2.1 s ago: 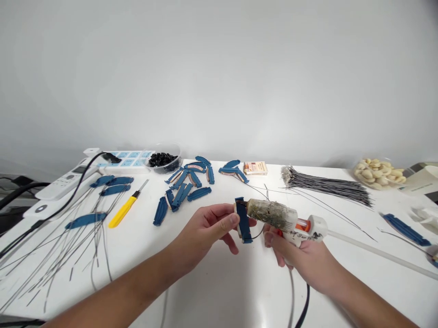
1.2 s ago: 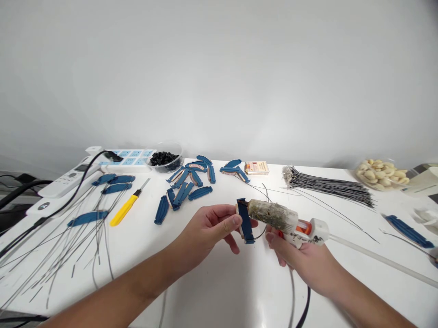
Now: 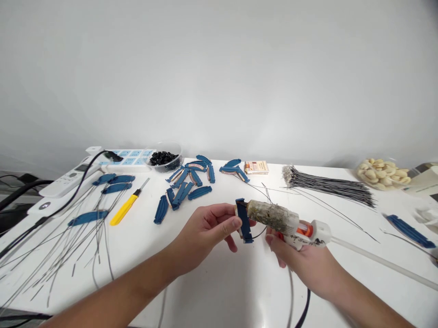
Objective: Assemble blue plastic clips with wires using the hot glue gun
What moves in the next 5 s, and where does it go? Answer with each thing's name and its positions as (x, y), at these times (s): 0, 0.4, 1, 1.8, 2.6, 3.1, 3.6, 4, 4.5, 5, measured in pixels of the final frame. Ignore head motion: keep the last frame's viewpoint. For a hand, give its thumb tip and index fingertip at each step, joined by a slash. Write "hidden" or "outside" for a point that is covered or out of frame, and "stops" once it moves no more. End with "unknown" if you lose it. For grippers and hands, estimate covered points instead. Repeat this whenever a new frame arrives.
white hot glue gun: (289, 226) (288, 224) (288, 225) (287, 225) (287, 225) (296, 219) (321, 204) (337, 211) (358, 259) (359, 278)
blue plastic clip with attached wire: (244, 221) (244, 221) (244, 221) (244, 221) (243, 220) (241, 217) (225, 197) (212, 189) (212, 191) (214, 201)
left hand: (244, 220)/(254, 221) (243, 218)/(254, 221) (244, 220)/(254, 224) (244, 219)/(252, 225) (243, 216)/(250, 223) (238, 212)/(249, 212) (225, 192)/(231, 195) (210, 181)/(219, 185) (211, 181)/(220, 185) (210, 188)/(227, 194)
right hand: (267, 236)/(271, 245) (266, 234)/(269, 243) (266, 235)/(271, 247) (266, 234)/(271, 245) (266, 231)/(267, 241) (269, 227)/(272, 243) (296, 205)/(289, 222) (321, 219)/(321, 233) (337, 253)/(326, 260) (315, 217)/(339, 243)

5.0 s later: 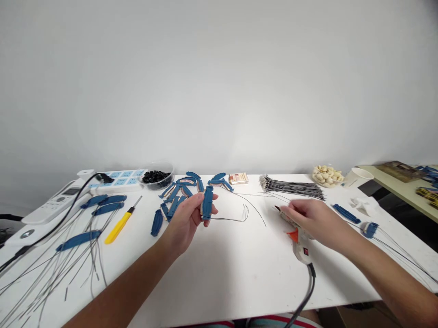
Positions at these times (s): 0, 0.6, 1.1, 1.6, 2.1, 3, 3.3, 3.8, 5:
white hot glue gun: (300, 236) (295, 226) stops
blue plastic clip with attached wire: (207, 203) (207, 202) (217, 208) (224, 213) (226, 216) (230, 222) (230, 223) (230, 222) (236, 222)
thin black wire: (253, 205) (240, 199) (256, 173) (259, 194) (258, 204) (258, 214) (258, 214) (259, 215) (261, 221)
left hand: (204, 193)/(216, 198) (205, 192)/(215, 198) (214, 199)/(223, 205) (222, 205)/(230, 211) (223, 209)/(232, 213) (228, 219)/(234, 219) (228, 220)/(234, 219) (230, 220)/(234, 218) (238, 234)/(241, 223)
right hand: (280, 208)/(297, 224) (233, 198)/(235, 196) (257, 169)/(253, 176) (253, 187)/(254, 201) (252, 205)/(247, 204) (251, 210)/(249, 211) (251, 211)/(249, 212) (249, 212)/(247, 213) (243, 217)/(242, 225)

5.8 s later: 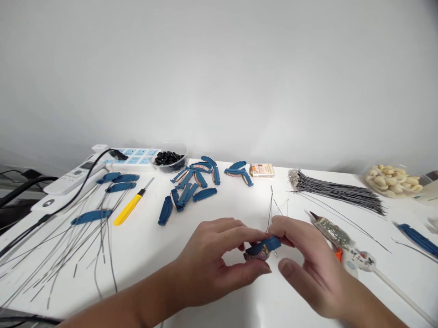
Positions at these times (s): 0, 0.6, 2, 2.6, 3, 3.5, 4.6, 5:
blue plastic clip with attached wire: (263, 248) (262, 249) (260, 251) (262, 234) (260, 245) (260, 245) (265, 238) (266, 239)
thin black wire: (271, 205) (259, 211) (257, 212) (263, 210) (295, 242) (294, 239) (290, 237) (291, 238)
left hand: (268, 269)/(272, 241) (270, 272)/(271, 242) (269, 274)/(273, 246) (262, 254)/(265, 241) (264, 247)/(266, 247) (264, 248)/(265, 246) (265, 258)/(267, 247) (266, 260)/(267, 249)
right hand: (275, 258)/(272, 258) (270, 258)/(274, 258) (269, 259)/(272, 250) (278, 230)/(275, 237) (274, 232)/(272, 243) (272, 231)/(272, 243) (271, 236)/(276, 246) (273, 239)/(276, 247)

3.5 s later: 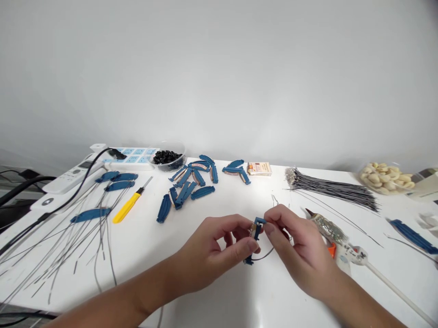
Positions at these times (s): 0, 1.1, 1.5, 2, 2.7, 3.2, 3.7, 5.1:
blue plastic clip with attached wire: (255, 240) (260, 233) (260, 234) (256, 226) (256, 226) (256, 231) (255, 232) (259, 228)
thin black wire: (287, 234) (284, 232) (284, 233) (268, 201) (260, 202) (259, 202) (255, 202) (261, 203)
left hand: (258, 242)/(260, 241) (259, 252)/(261, 242) (260, 254)/(261, 244) (254, 242)/(257, 232) (255, 244)/(258, 231) (256, 249)/(261, 230) (257, 251)/(262, 230) (259, 242)/(265, 236)
right hand: (267, 226)/(267, 238) (266, 231)/(270, 240) (267, 234)/(270, 241) (267, 220)/(263, 233) (265, 225)/(260, 235) (262, 232)/(262, 239) (261, 232)/(263, 240) (270, 226)/(277, 248)

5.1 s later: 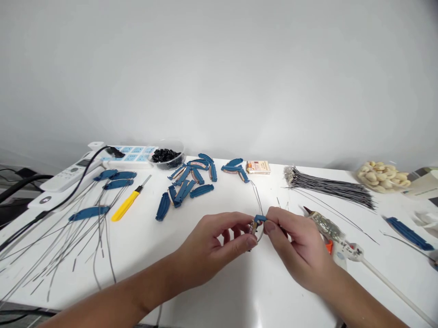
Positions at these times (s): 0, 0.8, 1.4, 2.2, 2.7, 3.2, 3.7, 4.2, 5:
blue plastic clip with attached wire: (257, 225) (257, 226) (253, 229) (236, 236) (233, 238) (233, 235) (237, 231) (242, 228) (247, 220)
thin black wire: (259, 200) (262, 200) (256, 203) (277, 276) (265, 282) (258, 282) (261, 278) (267, 276) (261, 275)
left hand: (257, 238)/(263, 233) (258, 244)/(262, 230) (256, 238)/(257, 237) (239, 216)/(248, 249) (236, 219)/(244, 255) (238, 217)/(239, 255) (236, 208)/(240, 249) (236, 211)/(236, 245) (228, 201)/(234, 235)
right hand: (268, 223)/(275, 245) (263, 226)/(272, 246) (264, 223)/(265, 242) (258, 223)/(255, 235) (256, 233)/(253, 237) (254, 235)/(254, 237) (258, 233)/(260, 236) (263, 228)/(264, 231) (267, 225)/(268, 227)

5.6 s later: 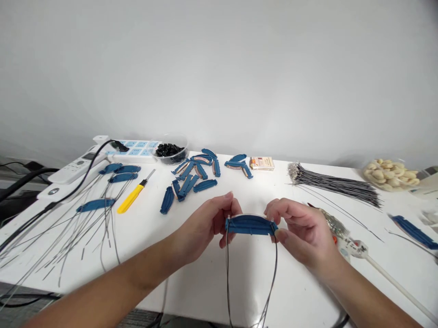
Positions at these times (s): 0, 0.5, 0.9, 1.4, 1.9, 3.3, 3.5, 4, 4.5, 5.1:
blue plastic clip with attached wire: (251, 225) (244, 247) (251, 252) (249, 238) (248, 240) (247, 232) (247, 232) (245, 219) (245, 222) (245, 223)
thin black wire: (274, 275) (282, 282) (294, 275) (297, 274) (299, 279) (293, 268) (293, 268) (273, 257) (269, 249) (268, 249)
left hand: (234, 195)/(236, 226) (256, 224)/(259, 250) (254, 229)/(262, 246) (251, 217)/(255, 232) (253, 218)/(254, 235) (255, 216)/(254, 226) (256, 218)/(254, 224) (256, 227)/(249, 210) (255, 231)/(251, 213) (255, 230)/(253, 215)
right hand: (272, 231)/(273, 229) (266, 238)/(266, 239) (263, 225)/(260, 225) (267, 220)/(269, 227) (271, 221)/(271, 230) (264, 217)/(264, 224) (263, 219)/(264, 223) (268, 216)/(267, 221) (262, 220)/(261, 224) (259, 222)/(260, 228)

